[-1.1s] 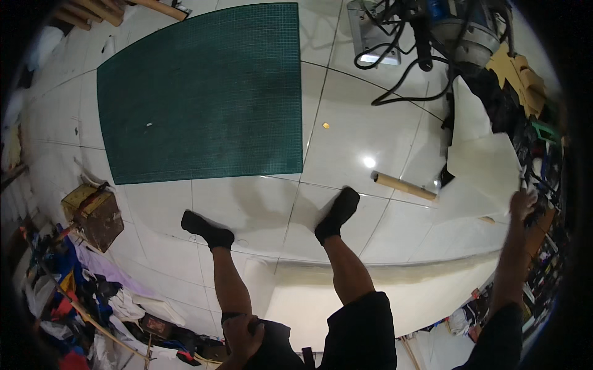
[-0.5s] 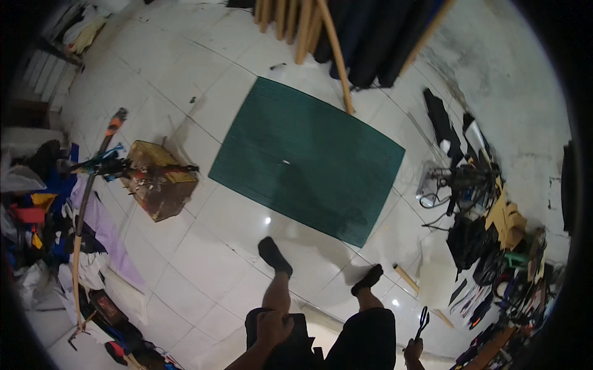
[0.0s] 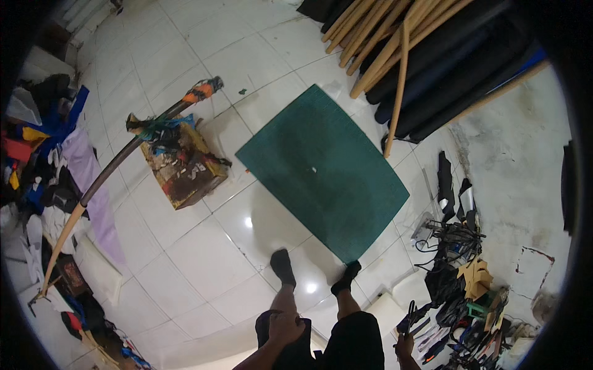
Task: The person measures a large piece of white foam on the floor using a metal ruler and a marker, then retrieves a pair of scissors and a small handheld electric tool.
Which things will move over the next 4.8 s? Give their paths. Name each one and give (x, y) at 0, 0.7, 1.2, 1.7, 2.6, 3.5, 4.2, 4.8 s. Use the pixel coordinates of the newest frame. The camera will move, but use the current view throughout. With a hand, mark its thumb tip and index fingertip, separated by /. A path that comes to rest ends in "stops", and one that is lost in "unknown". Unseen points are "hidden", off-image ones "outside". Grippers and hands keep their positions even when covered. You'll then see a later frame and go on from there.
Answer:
black-handled scissors: (410, 320) (239, 210) (171, 187) (172, 186) hidden hidden hidden hidden
electric cutter with coiled black cord: (451, 244) (451, 244) (451, 244) (451, 244) (446, 240) (416, 250) (374, 270) (352, 276)
left hand: (300, 324)/(294, 322) (303, 326)/(296, 325) (316, 321)/(311, 321) (303, 324)/(300, 327) (226, 303)/(226, 297) (358, 172)/(346, 167) (392, 160)/(388, 159) (395, 217)/(395, 214)
right hand: (400, 335)/(402, 339) (258, 227)/(259, 219) (194, 183)/(188, 177) (230, 217)/(229, 213) (464, 260)/(467, 265) (441, 268)/(435, 274) (388, 300)/(376, 305) (360, 305)/(351, 310)

